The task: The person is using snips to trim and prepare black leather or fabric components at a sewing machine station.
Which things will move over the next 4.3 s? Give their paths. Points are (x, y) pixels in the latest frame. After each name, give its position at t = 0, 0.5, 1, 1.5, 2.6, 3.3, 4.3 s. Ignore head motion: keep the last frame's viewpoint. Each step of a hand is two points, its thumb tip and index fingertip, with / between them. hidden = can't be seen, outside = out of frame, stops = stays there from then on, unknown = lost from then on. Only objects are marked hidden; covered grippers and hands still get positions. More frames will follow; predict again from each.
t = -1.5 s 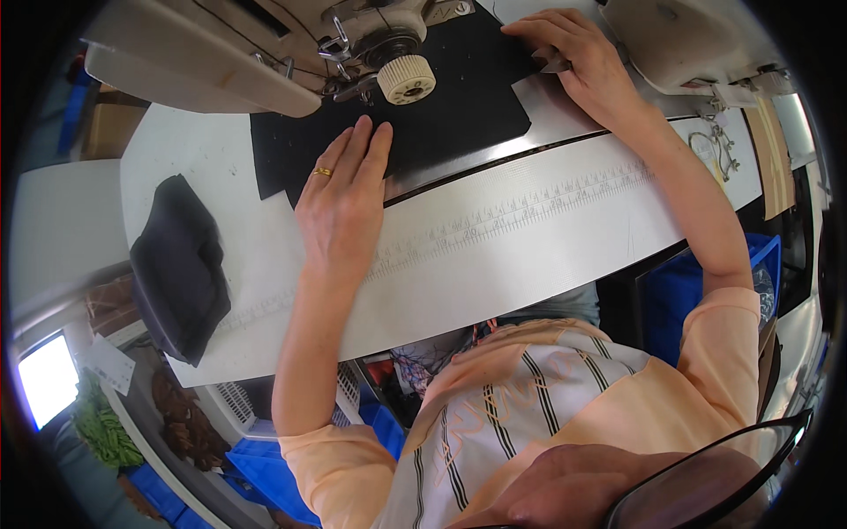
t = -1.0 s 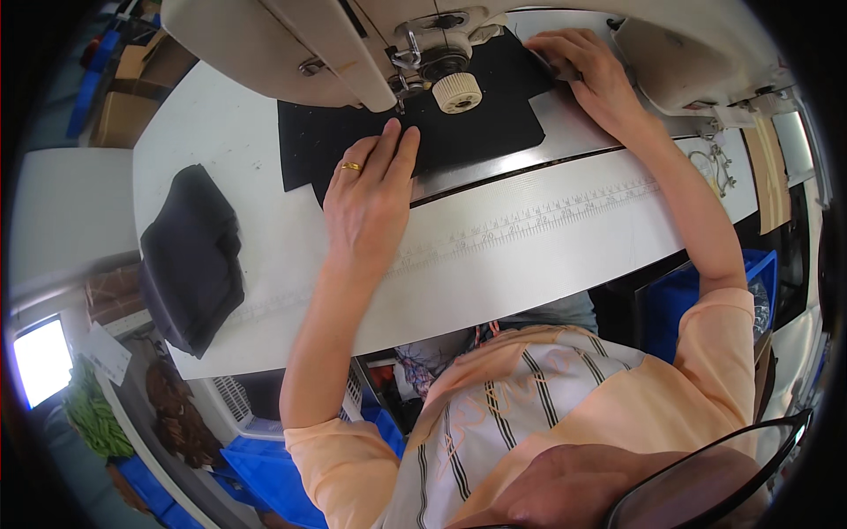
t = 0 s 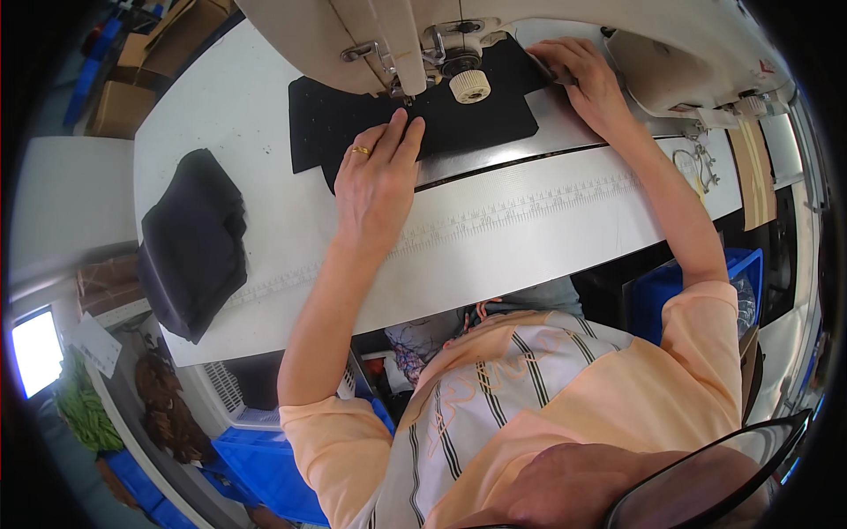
metal thread snips: (561, 74) (563, 67) (456, 281) (465, 202) (436, 253) (553, 168) (440, 255)
black perforated fabric panel: (417, 111) (417, 252) (413, 265) (414, 269) (413, 268) (418, 263) (408, 269)
left hand: (406, 160)/(416, 119) (411, 328)/(416, 292) (397, 309)/(394, 301) (411, 269)/(406, 263) (388, 276)/(391, 274) (402, 338)/(400, 332) (407, 312)/(404, 297)
right hand: (569, 73)/(535, 50) (567, 60)/(539, 43) (452, 267)/(450, 253) (422, 244)/(437, 241) (444, 262)/(448, 240) (536, 176)/(546, 156) (444, 268)/(446, 244)

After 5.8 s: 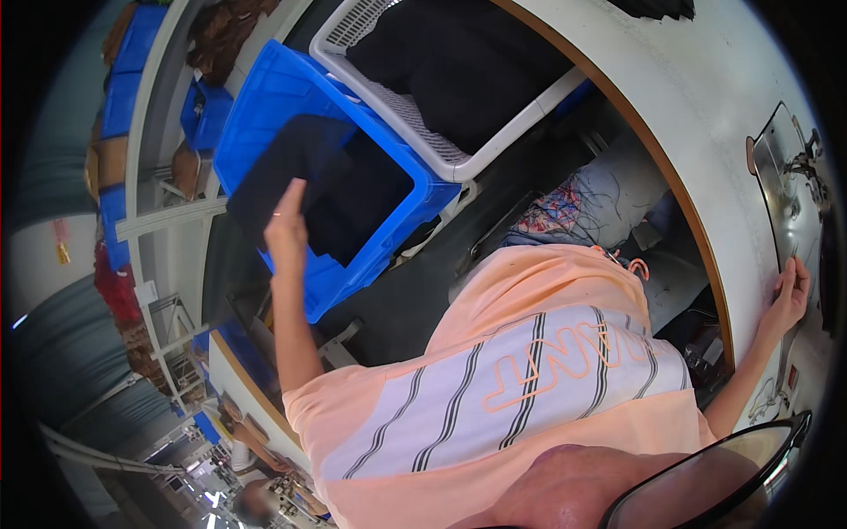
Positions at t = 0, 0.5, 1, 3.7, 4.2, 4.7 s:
black perforated fabric panel: (288, 175) (377, 190) hidden hidden hidden hidden
black perforated fabric panel: outside outside outside (764, 179) stops
left hand: (295, 216)/(302, 180) (460, 53)/(454, 52) outside (749, 166)/(774, 180) (752, 175)/(775, 181) (753, 178)/(774, 186)

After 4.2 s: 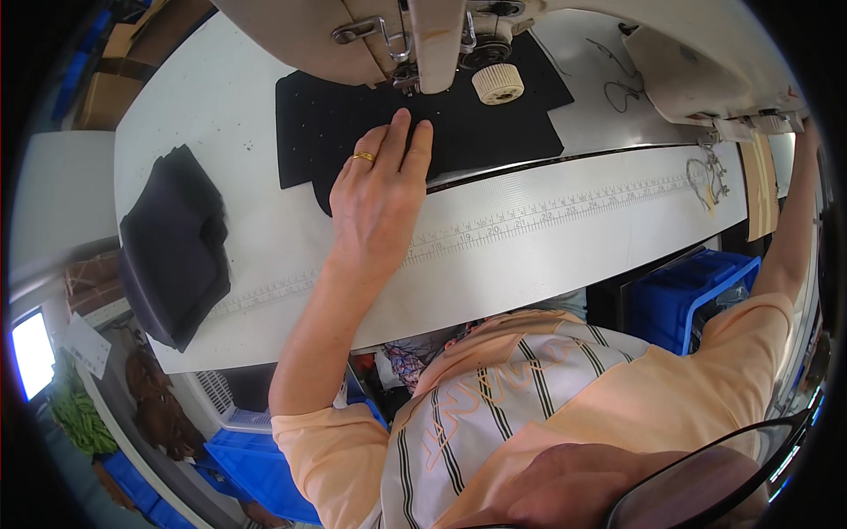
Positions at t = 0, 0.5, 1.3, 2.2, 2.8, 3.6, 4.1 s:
metal thread snips: hidden hidden (468, 98) (607, 59) (606, 61) (508, 183) (425, 237)
black perforated fabric panel: (423, 116) (425, 115) (421, 114) (419, 106) (413, 108) (397, 251) (391, 245)
left hand: (407, 165)/(420, 125) (411, 168)/(425, 131) (407, 166)/(419, 129) (402, 160)/(417, 118) (388, 168)/(402, 123) (383, 257)/(368, 240) (373, 250)/(365, 240)

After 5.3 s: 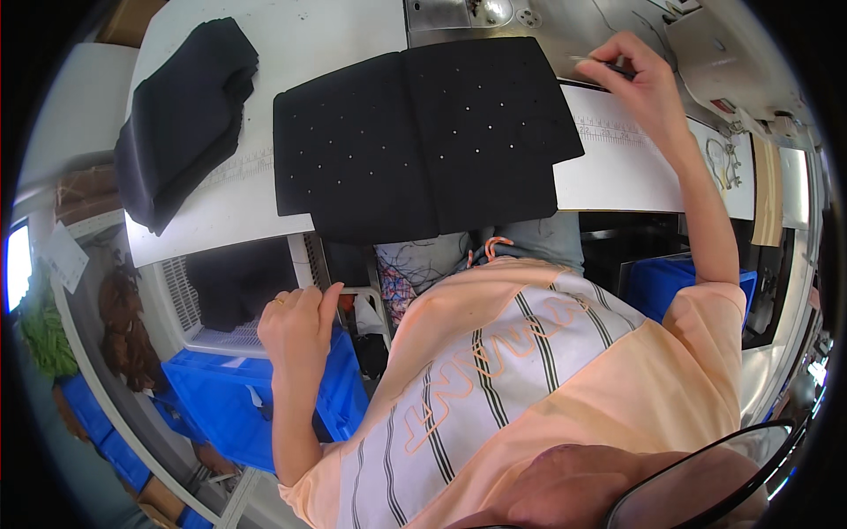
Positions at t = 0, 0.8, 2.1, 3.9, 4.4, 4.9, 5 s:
metal thread snips: (610, 66) (294, 77) (635, 128) hidden hidden hidden hidden
black perforated fabric panel: (423, 140) (204, 435) hidden hidden hidden hidden hidden
black perforated fabric panel: (183, 122) (183, 122) (471, 49) (480, 34) (480, 32) (477, 31) (484, 29)
left hand: (338, 305)/(334, 296) (239, 464)/(221, 454) (454, 94)/(475, 53) (454, 65)/(478, 29) (456, 64)/(478, 29) (447, 69)/(477, 34) (454, 68)/(483, 34)
right hand: (581, 68)/(594, 60) (283, 91)/(261, 82) (617, 129)/(598, 95) unknown

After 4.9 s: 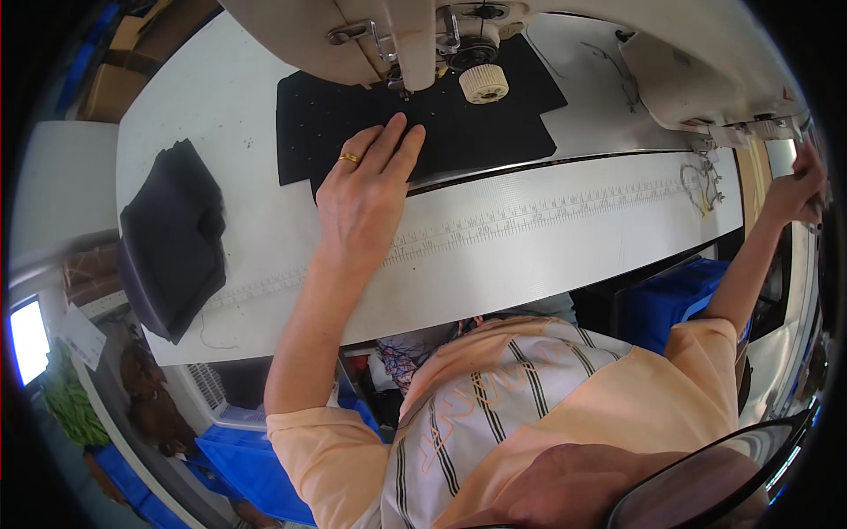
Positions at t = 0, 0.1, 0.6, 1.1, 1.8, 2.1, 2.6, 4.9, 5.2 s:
metal thread snips: hidden hidden (664, 131) (661, 129) (659, 128) (657, 125) hidden (424, 256) (527, 211)
black perforated fabric panel: (420, 116) (426, 113) (422, 112) (420, 109) (420, 107) (419, 106) (404, 262) (398, 263) (404, 259)
left hand: (394, 172)/(415, 129) (402, 169)/(421, 128) (397, 164)/(418, 123) (397, 168)/(418, 120) (400, 164)/(418, 111) (399, 163)/(412, 115) (389, 346)/(385, 321) (387, 275)/(383, 268) (362, 394)/(358, 392)

